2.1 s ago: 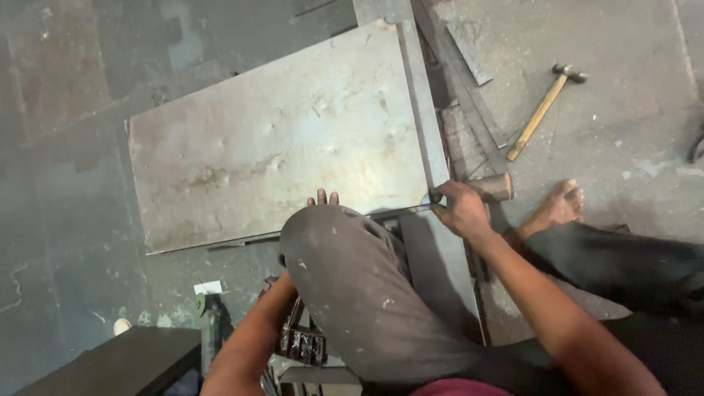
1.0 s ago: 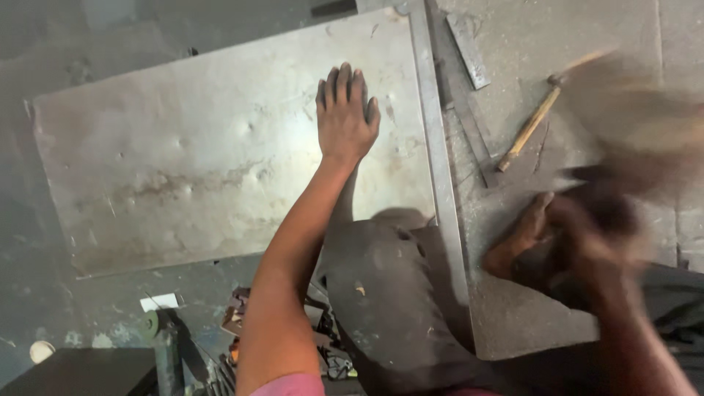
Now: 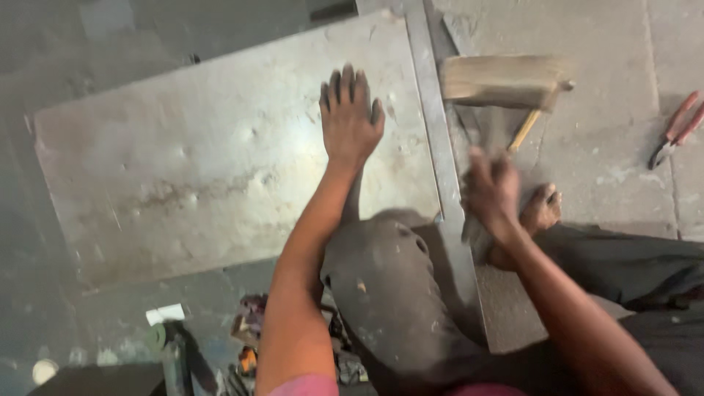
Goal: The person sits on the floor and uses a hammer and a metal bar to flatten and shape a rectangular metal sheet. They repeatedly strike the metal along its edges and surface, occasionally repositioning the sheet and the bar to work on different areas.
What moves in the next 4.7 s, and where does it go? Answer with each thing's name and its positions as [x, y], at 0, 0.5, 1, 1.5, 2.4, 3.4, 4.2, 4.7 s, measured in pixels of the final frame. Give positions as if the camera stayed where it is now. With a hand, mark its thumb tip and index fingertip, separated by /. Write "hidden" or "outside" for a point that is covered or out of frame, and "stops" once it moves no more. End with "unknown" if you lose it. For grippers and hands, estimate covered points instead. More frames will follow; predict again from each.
rectangular metal sheet: [236, 156] [236, 156] [236, 156] [259, 167] [178, 146] [274, 162] [280, 133] [281, 152]
wooden mallet: [502, 93] [541, 130] [468, 203] stops
long flat file with dark handle: [479, 1] [479, 1] [479, 1] [479, 1] [479, 1] [479, 1] outside outside
left hand: [378, 109]/[359, 79] [379, 112]/[363, 85] [350, 255]/[335, 219] [304, 245]/[307, 209] [245, 234]/[269, 160] [338, 82]/[323, 70] [374, 12]/[357, 20] [373, 28]/[357, 26]
right hand: [483, 153]/[483, 160] [513, 197]/[528, 184] [474, 248]/[480, 242] [464, 125]/[470, 106] [436, 237]/[422, 215] outside [499, 6]/outside [461, 52]/[461, 20]

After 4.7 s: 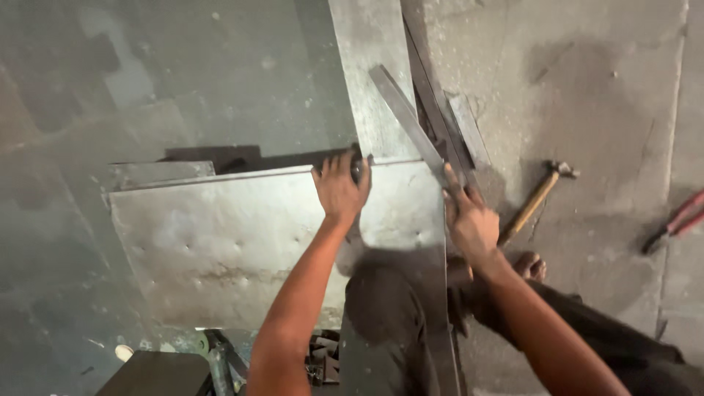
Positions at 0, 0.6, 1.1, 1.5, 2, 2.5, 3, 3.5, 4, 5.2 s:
rectangular metal sheet: [286, 247] [283, 254] [281, 255] [271, 248] [267, 251] [267, 250] [261, 256] [264, 238] [270, 247] [269, 234]
long flat file with dark handle: [424, 143] [422, 144] [423, 141] [422, 136] [428, 142] [452, 198] [450, 221] [446, 194] [423, 117] [423, 122]
left hand: [364, 161]/[351, 151] [365, 149]/[353, 160] [361, 147]/[356, 159] [359, 144]/[355, 159] [357, 142]/[353, 153] [356, 142]/[353, 153] [355, 139]/[350, 151] [353, 137]/[350, 150] [353, 139]/[349, 151] [352, 130]/[348, 143]
right hand: [445, 195]/[447, 166] [442, 196]/[442, 163] [438, 193]/[441, 161] [440, 208]/[443, 178] [441, 211]/[446, 179] [457, 235]/[459, 203] [458, 244]/[457, 213] [455, 224]/[455, 188] [455, 195]/[456, 169] [444, 190]/[442, 159]

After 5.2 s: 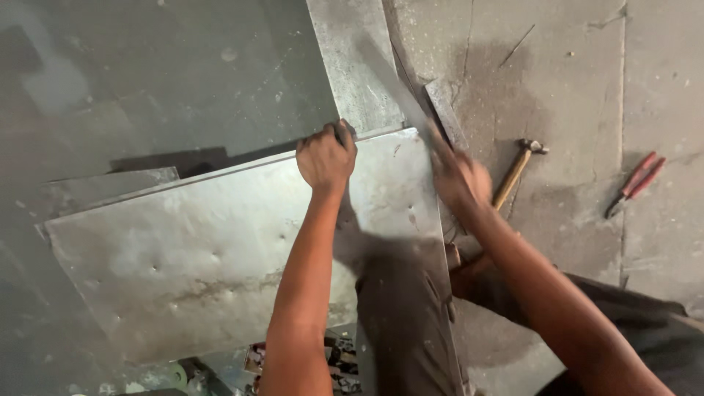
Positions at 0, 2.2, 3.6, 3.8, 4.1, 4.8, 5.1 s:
rectangular metal sheet: [255, 244] outside [277, 262] [281, 264] [277, 260] stops
long flat file with dark handle: [414, 112] [505, 216] [461, 155] [452, 166] [453, 162] [462, 172] [458, 144]
left hand: [341, 124]/[336, 139] outside [354, 164]/[338, 154] stops
right hand: [440, 181]/[436, 148] [503, 241]/[505, 210] [454, 185]/[448, 164] [451, 192]/[451, 161] [451, 189]/[451, 158] [450, 212]/[457, 173] [427, 209]/[463, 166]

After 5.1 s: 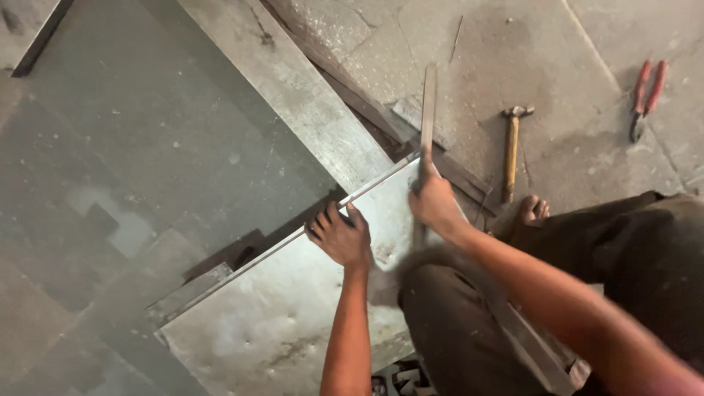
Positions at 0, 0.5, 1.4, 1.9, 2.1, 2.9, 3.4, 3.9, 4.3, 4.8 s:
rectangular metal sheet: [324, 303] [325, 298] [317, 310] [304, 309] [304, 307] [304, 316] [307, 309] [316, 287] [317, 288] [311, 296]
long flat file with dark handle: [426, 148] [433, 156] [446, 122] [480, 143] [449, 145] [434, 165] [434, 165] [439, 211] [435, 202] [499, 144]
left hand: [348, 202]/[333, 203] [347, 200]/[331, 200] [341, 208]/[322, 208] [334, 208]/[317, 210] [333, 207]/[317, 209] [332, 209]/[309, 208] [335, 209]/[313, 208] [339, 202]/[322, 203] stops
right hand: [426, 213]/[439, 164] [442, 202]/[443, 154] [446, 151]/[442, 111] [499, 161]/[468, 134] [463, 163]/[456, 148] [448, 178]/[456, 170] [448, 206]/[457, 188] [453, 231]/[432, 190] [462, 233]/[434, 189] [504, 162]/[482, 135]

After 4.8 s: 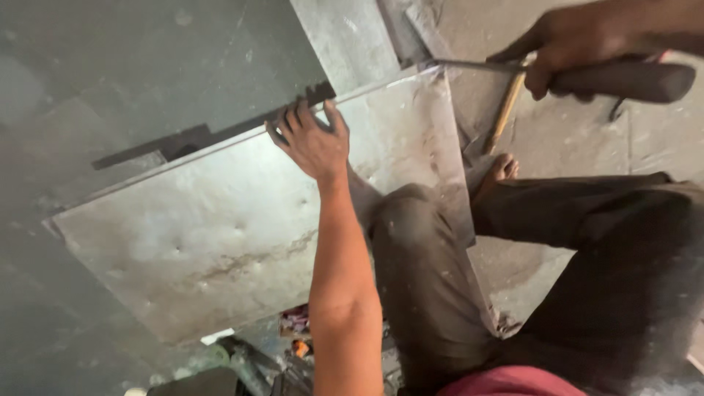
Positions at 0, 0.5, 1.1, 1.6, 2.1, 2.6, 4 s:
rectangular metal sheet: [269, 209] [269, 204] [275, 206] [289, 198] [303, 194] [299, 192] [312, 199]
long flat file with dark handle: [533, 70] [472, 70] [502, 67] [456, 72] [483, 88] [470, 103] [603, 133]
right hand: [536, 91]/[514, 58] [468, 123]/[463, 100] [464, 102]/[474, 92] [455, 138]/[449, 92] [475, 102]/[488, 69] [447, 130]/[479, 68] [585, 142]/[611, 135]

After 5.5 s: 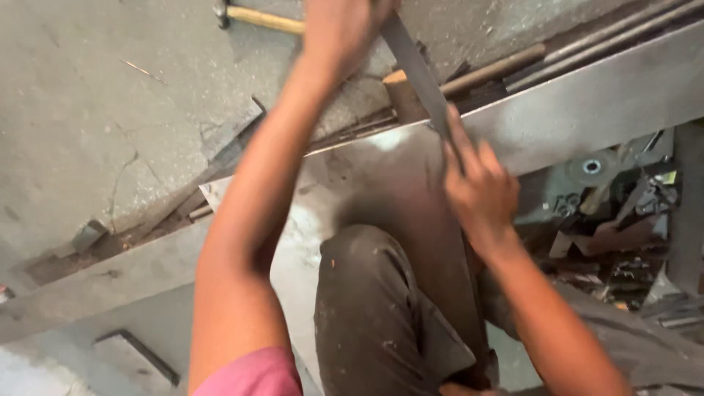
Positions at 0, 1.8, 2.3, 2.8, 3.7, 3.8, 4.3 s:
long flat file with dark handle: [433, 101] [441, 159] [493, 120] [482, 244] [434, 153] [436, 114] [445, 127]
left hand: [397, 7]/[380, 5] [409, 79]/[378, 41] [335, 50]/[291, 21] [305, 131]/[286, 123] [303, 134]/[292, 139] [302, 135]/[290, 140] [300, 136]/[290, 146]
right hand: [456, 153]/[461, 117] [460, 210]/[464, 178] [480, 171]/[495, 126] [458, 253]/[456, 190] [428, 195]/[453, 127] [437, 151]/[455, 86] [446, 182]/[443, 126]

